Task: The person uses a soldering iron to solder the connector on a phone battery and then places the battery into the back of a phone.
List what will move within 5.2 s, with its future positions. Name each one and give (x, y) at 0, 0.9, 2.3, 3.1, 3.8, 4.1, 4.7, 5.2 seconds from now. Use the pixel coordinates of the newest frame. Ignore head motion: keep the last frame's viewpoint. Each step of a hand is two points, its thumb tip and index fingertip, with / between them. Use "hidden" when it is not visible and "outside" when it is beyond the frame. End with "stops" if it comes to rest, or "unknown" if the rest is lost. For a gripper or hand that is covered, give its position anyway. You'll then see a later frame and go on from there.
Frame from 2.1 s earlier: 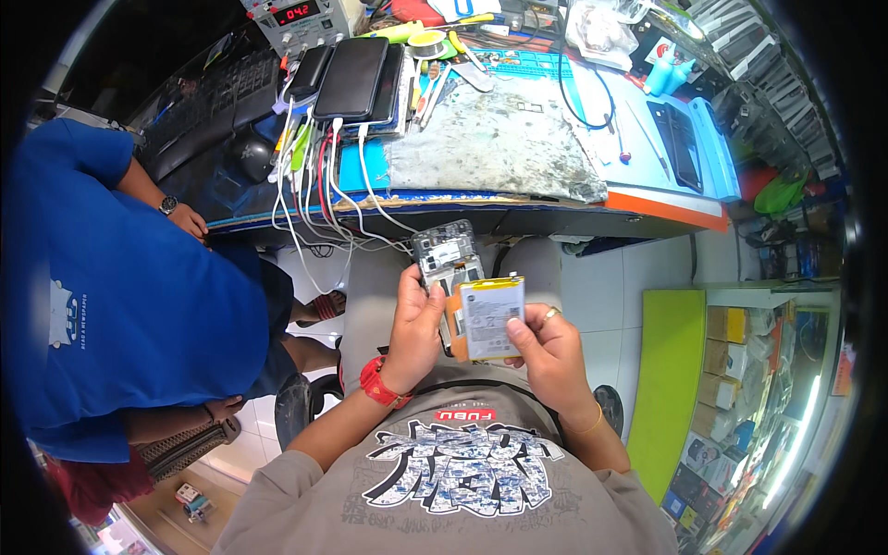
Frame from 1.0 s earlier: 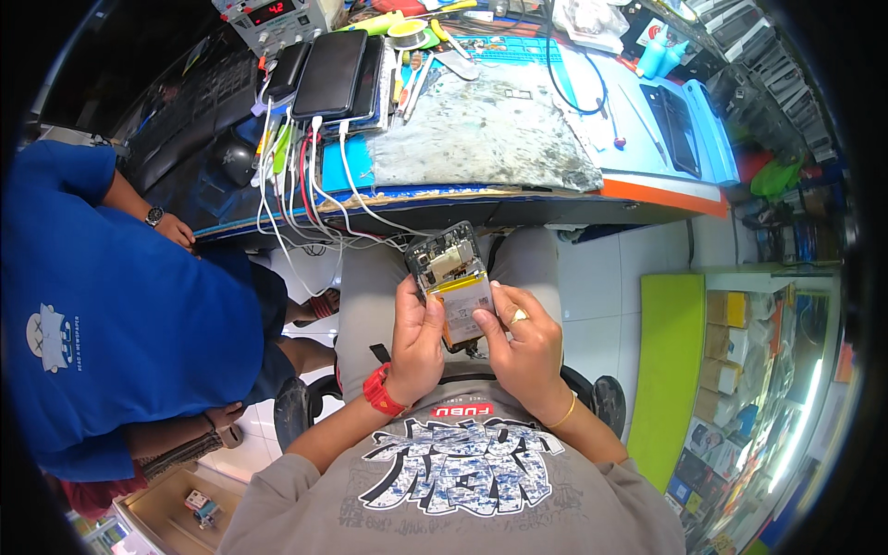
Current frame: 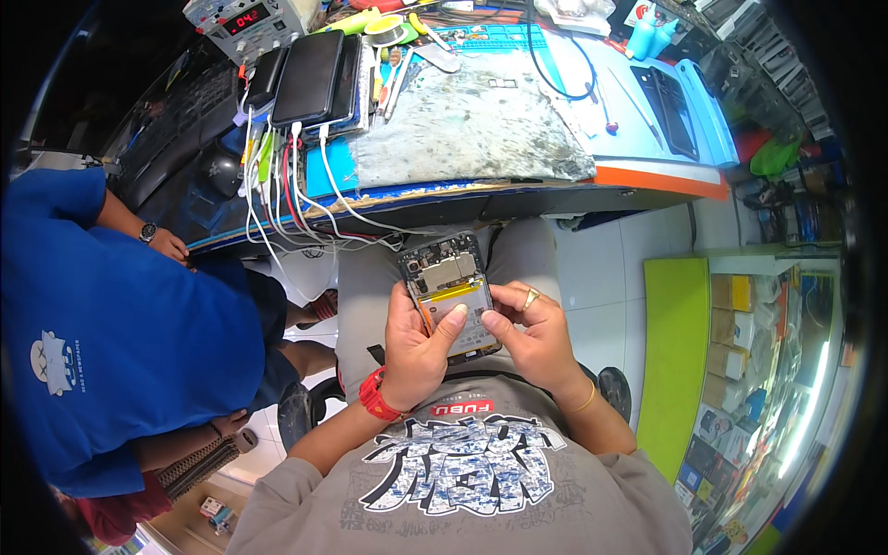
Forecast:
black phone without back cover: (452, 296) (462, 300) (466, 310) (468, 312) (456, 299) (461, 303) (456, 289) (458, 291)
left hand: (460, 311)/(442, 275) (466, 318)/(450, 282) (470, 332)/(459, 290) (470, 327)/(461, 287) (464, 314)/(449, 278) (466, 315)/(453, 278) (443, 292)/(448, 257) (449, 294)/(443, 256)
right hand: (487, 320)/(483, 292) (488, 298)/(489, 287) (492, 309)/(502, 308) (493, 309)/(506, 312) (491, 312)/(492, 288) (493, 317)/(481, 282) (480, 308)/(468, 277) (481, 299)/(481, 306)

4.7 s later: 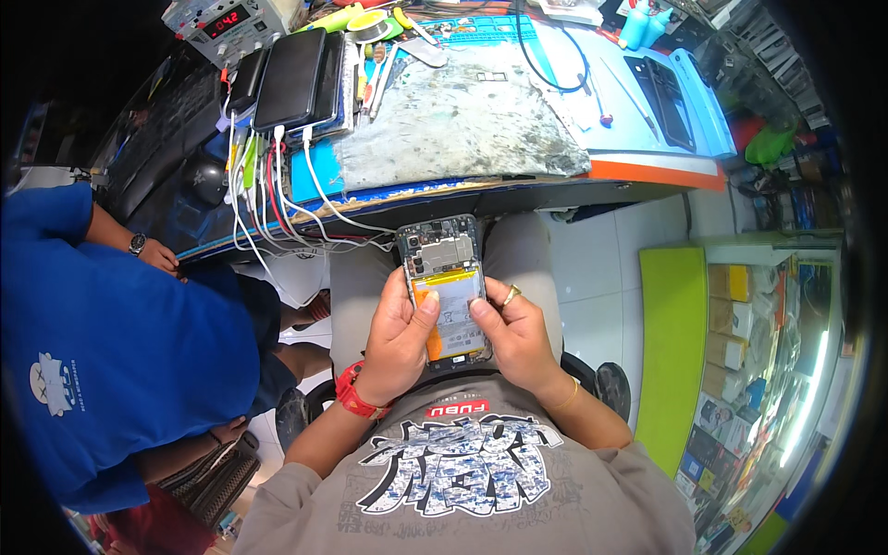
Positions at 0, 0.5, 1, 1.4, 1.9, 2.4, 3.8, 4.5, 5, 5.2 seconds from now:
left hand: (435, 296)/(439, 259) (441, 298)/(435, 258) (425, 287)/(420, 256) (422, 334)/(450, 254) (470, 327)/(429, 250) (475, 340)/(432, 252) (489, 342)/(436, 252) stops
right hand: (473, 310)/(461, 278) (474, 301)/(475, 307) (466, 341)/(464, 276) (474, 329)/(456, 275) (468, 318)/(464, 309) (470, 318)/(467, 312) (483, 317)/(480, 315) stops

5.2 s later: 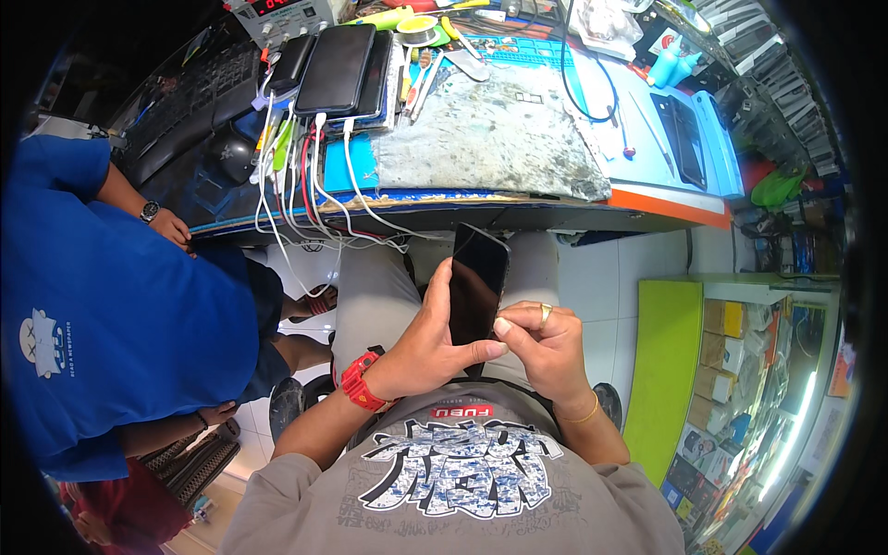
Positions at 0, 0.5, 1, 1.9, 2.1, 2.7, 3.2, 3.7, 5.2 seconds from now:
black phone without back cover: (476, 293) (476, 294) (477, 294) (479, 294) (478, 293) (478, 293) (479, 294) (481, 295) (465, 278)
right hand: (500, 326)/(495, 325) (500, 327)/(497, 326) (501, 328)/(496, 327) (502, 328)/(497, 329) (502, 328)/(498, 326) (502, 328)/(498, 329) (503, 327)/(499, 328) (506, 326)/(501, 326) (474, 302)/(479, 299)

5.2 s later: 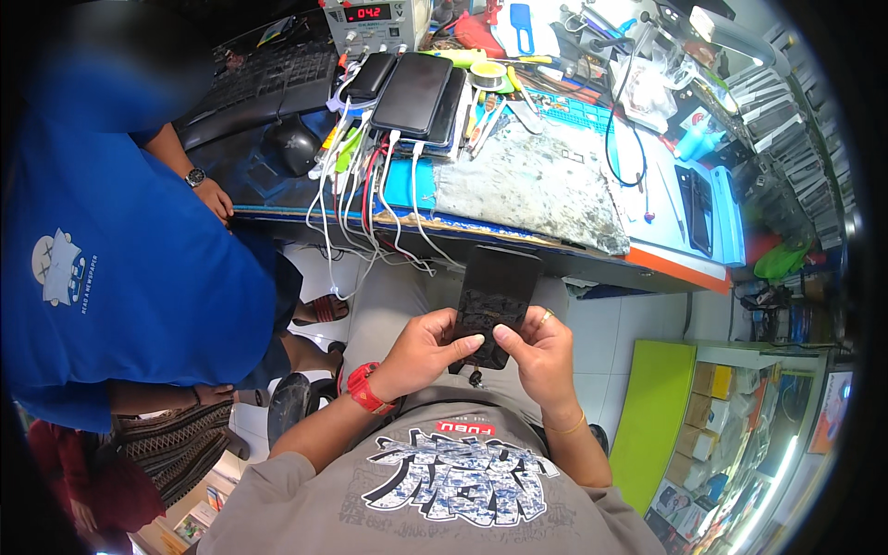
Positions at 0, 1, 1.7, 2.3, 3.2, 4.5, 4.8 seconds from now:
black phone without back cover: (494, 305) (546, 159) (559, 158) (508, 224) (482, 280) (461, 298) (461, 301)
left hand: (478, 337)/(479, 330) (412, 319)/(405, 310) (397, 320)/(388, 314) (473, 279)/(472, 249) (457, 293)/(455, 274) (451, 309)/(450, 299) (447, 311)/(443, 309)
right hand: (499, 327)/(503, 326) (557, 169)/(559, 154) (563, 171)/(566, 156) (518, 252)/(523, 224) (491, 301)/(495, 270) (473, 314)/(476, 293) (472, 317)/(475, 299)

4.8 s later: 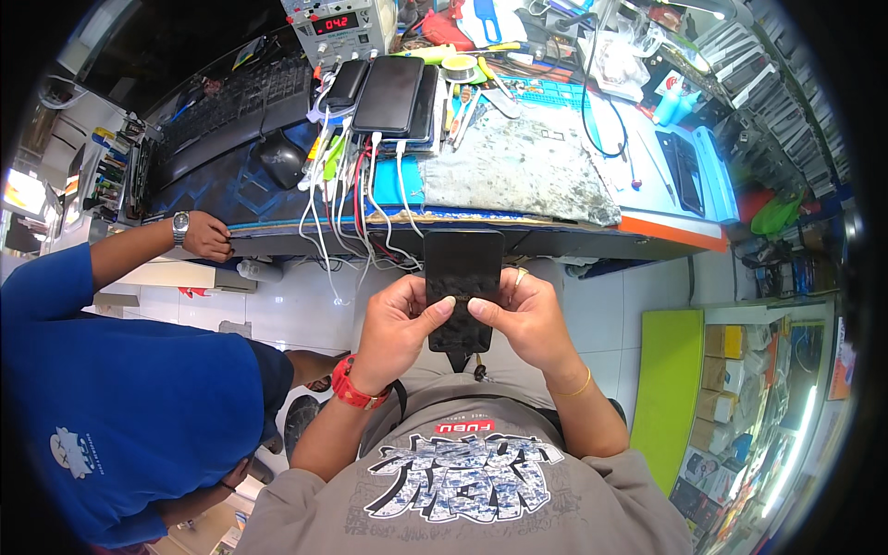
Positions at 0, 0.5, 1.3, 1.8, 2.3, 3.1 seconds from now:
black phone without back cover: (462, 290) (465, 289) (461, 296) (471, 291) (447, 300) (499, 264)
silver phone battery with yellow tape: hidden hidden hidden hidden (454, 317) (512, 278)
left hand: (449, 301)/(445, 300) (457, 302)/(456, 299) (455, 313)/(454, 302) (467, 317)/(445, 272) (434, 302)/(475, 266) (493, 285)/(506, 285)
right hand: (475, 304)/(475, 286) (477, 302)/(476, 289) (473, 312)/(475, 302) (481, 303)/(480, 294) (486, 336)/(491, 307) (530, 257)/(525, 255)

